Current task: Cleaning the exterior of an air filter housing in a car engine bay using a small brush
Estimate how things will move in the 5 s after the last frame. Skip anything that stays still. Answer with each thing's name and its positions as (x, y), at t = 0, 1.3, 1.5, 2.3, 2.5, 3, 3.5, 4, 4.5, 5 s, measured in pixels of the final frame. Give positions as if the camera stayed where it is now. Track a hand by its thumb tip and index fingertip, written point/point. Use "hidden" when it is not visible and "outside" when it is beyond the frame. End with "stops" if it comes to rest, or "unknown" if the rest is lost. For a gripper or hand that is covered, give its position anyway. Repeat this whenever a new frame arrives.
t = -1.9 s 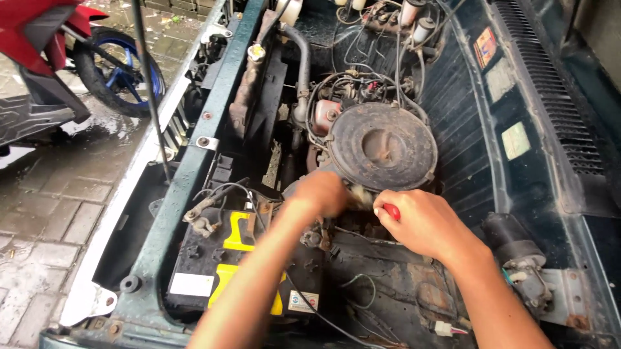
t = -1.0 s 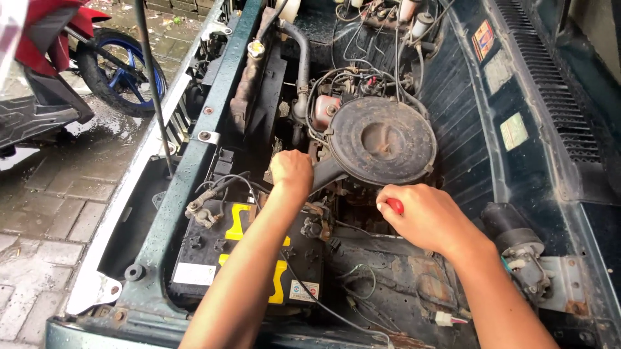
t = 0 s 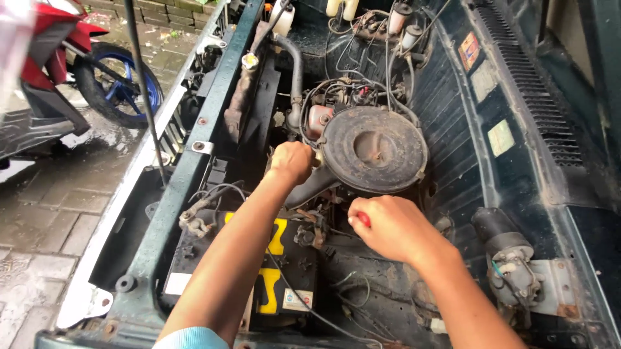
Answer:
small paintbrush with pale bristles: (314, 158) (278, 183) (297, 173) (318, 164) (316, 159) (310, 160) (309, 157) (314, 158) (310, 156) (312, 161)
red-handled wire brush: (363, 219) (378, 215) (370, 217) (366, 225) (365, 222) (355, 224) (346, 223) (356, 224) (352, 221) (360, 221)
left hand: (303, 162)/(301, 164) (273, 186)/(269, 178) (289, 172)/(286, 168) (311, 164)/(309, 160) (320, 156)/(314, 147) (314, 162)/(301, 158) (308, 157)/(310, 160) (312, 160)/(303, 158) (305, 156)/(299, 162) (309, 162)/(304, 158)
right hand: (357, 217)/(359, 228) (371, 214)/(369, 224) (365, 218)/(363, 227) (362, 222)/(365, 238) (361, 221)/(365, 235) (351, 223)/(359, 237) (346, 221)/(353, 234) (355, 223)/(360, 237) (350, 220)/(355, 232) (358, 218)/(361, 233)

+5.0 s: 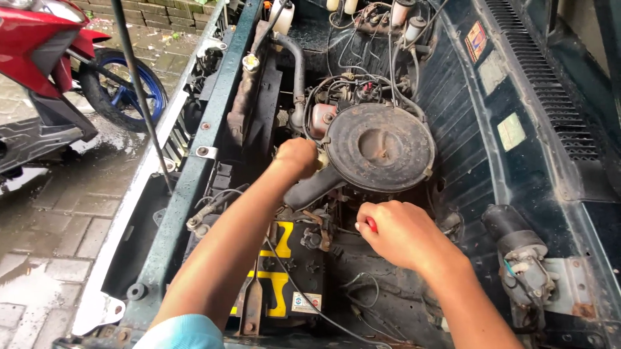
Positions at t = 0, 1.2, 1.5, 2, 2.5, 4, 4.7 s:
small paintbrush with pale bristles: (319, 162) (318, 157) (320, 158) (316, 158) (314, 162) (318, 158) (347, 165)
red-handled wire brush: (371, 224) (356, 227) (355, 229) (356, 227) (364, 230) (344, 238) (367, 233)
left hand: (316, 163)/(311, 158) (318, 155)/(309, 160) (317, 159)/(308, 161) (316, 158)/(314, 157) (308, 168)/(312, 165) (303, 173)/(301, 169) (333, 178)/(331, 170)
right hand: (369, 222)/(372, 237) (351, 227)/(354, 236) (353, 229)/(357, 242) (351, 229)/(356, 239) (360, 228)/(365, 242) (341, 235)/(344, 247) (362, 234)/(370, 249)

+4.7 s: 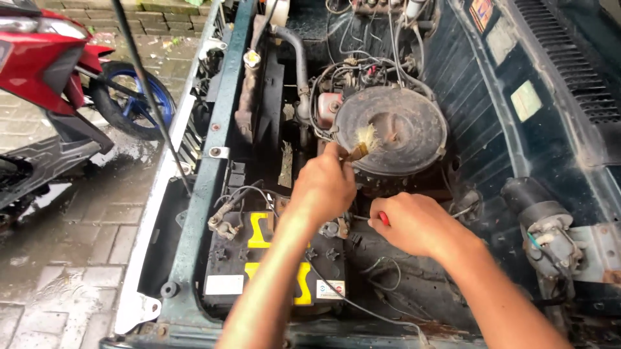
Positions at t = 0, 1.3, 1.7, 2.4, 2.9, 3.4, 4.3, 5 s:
small paintbrush with pale bristles: (357, 152) (287, 126) (288, 127) (286, 135) (296, 143) (296, 145) (323, 164) (323, 165)
red-handled wire brush: (383, 218) (307, 141) (311, 127) (309, 183) (327, 170) (339, 169) (356, 234) (380, 224)
left hand: (345, 166)/(342, 158) (285, 145)/(279, 136) (287, 145)/(282, 137) (285, 146)/(281, 141) (292, 154)/(292, 151) (298, 157)/(293, 151) (319, 175)/(322, 171) (327, 176)/(321, 167)
right hand: (379, 219)/(388, 233) (306, 141)/(314, 155) (309, 134)/(319, 148) (304, 181)/(311, 193) (319, 172)/(319, 184) (332, 172)/(338, 180) (361, 247)/(354, 243) (372, 224)/(378, 223)

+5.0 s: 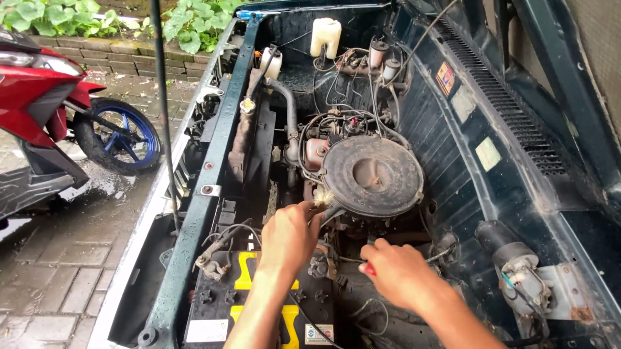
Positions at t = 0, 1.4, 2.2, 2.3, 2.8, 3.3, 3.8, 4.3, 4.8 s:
small paintbrush with pale bristles: (316, 207) (321, 204) (320, 205) (323, 204) (322, 204) (322, 204) (324, 205) (326, 205) (326, 187)
red-handled wire brush: (370, 266) (404, 202) (375, 149) (373, 148) (386, 169) (375, 147) (396, 156) (392, 182) (434, 190)
left hand: (320, 217)/(314, 208) (318, 221)/(320, 212) (317, 219)/(321, 212) (319, 217)/(321, 213) (317, 216)/(320, 214) (315, 218)/(318, 216) (320, 217)/(320, 217) (324, 220)/(324, 214) (325, 203)/(324, 194)
right hand: (362, 266)/(367, 265) (392, 205)/(383, 200) (373, 146)/(364, 152) (367, 149)/(371, 160) (378, 169)/(370, 182) (368, 153)/(368, 165) (388, 154)/(384, 169) (382, 182)/(384, 192) (424, 190)/(429, 199)

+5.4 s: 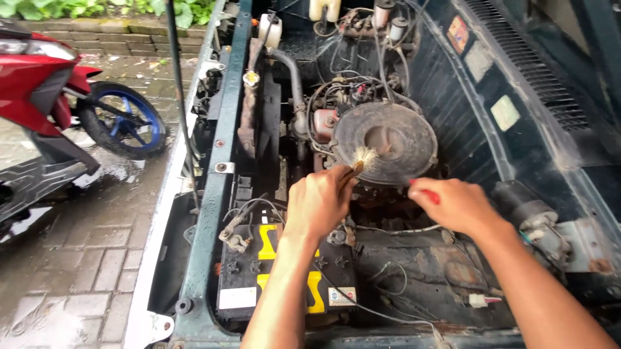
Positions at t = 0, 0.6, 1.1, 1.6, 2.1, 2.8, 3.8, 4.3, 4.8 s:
small paintbrush with pale bristles: (356, 168) (331, 172) (315, 188) (318, 182) (344, 196) (338, 172) (347, 169) (340, 157) (346, 157)
red-handled wire brush: (425, 193) (388, 207) (416, 179) (409, 177) (385, 200) (410, 183) (416, 184) (426, 181) (403, 193)
left hand: (351, 184)/(348, 173) (331, 187)/(336, 178) (317, 201)/(316, 205) (315, 196)/(310, 201) (340, 205)/(337, 209) (339, 186)/(334, 179) (348, 184)/(342, 173) (342, 180)/(350, 169) (339, 183)/(350, 170)
right hand: (415, 195)/(411, 194) (380, 212)/(378, 215) (415, 188)/(418, 195) (403, 182)/(404, 192) (375, 201)/(375, 210) (393, 182)/(389, 185) (406, 183)/(405, 181) (412, 178)/(410, 170) (392, 197)/(384, 193)

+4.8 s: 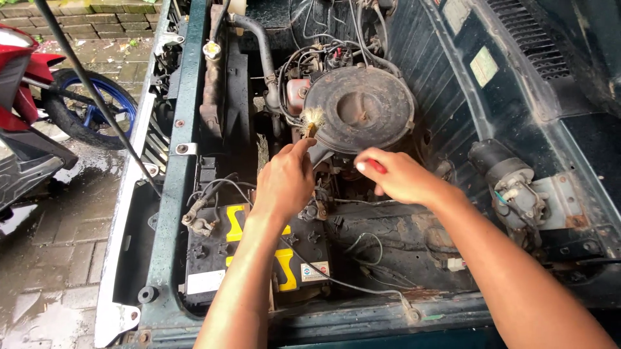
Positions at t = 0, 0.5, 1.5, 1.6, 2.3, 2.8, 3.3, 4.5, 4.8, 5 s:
small paintbrush with pale bristles: (310, 131) (319, 136) (325, 140) (316, 139) (311, 146) (313, 148) (312, 126) (309, 134) (355, 144) (328, 133)
red-handled wire brush: (374, 165) (412, 138) (383, 160) (368, 163) (411, 141) (434, 138) (394, 186) (387, 193) (379, 200) (381, 199)
left hand: (304, 160)/(315, 145) (305, 161)/(307, 141) (318, 170)/(316, 151) (308, 169)/(309, 149) (306, 165)/(304, 156) (308, 163)/(304, 157) (306, 138)/(303, 135) (306, 137)/(296, 143) (351, 152)/(343, 152) (322, 140)/(314, 143)
right hand: (361, 170)/(354, 166) (402, 136)/(406, 134) (367, 162)/(366, 156) (356, 167)/(349, 160) (396, 140)/(389, 144) (430, 133)/(428, 144) (392, 183)/(394, 197) (386, 195)/(389, 208) (378, 197)/(381, 211) (378, 198)/(381, 211)

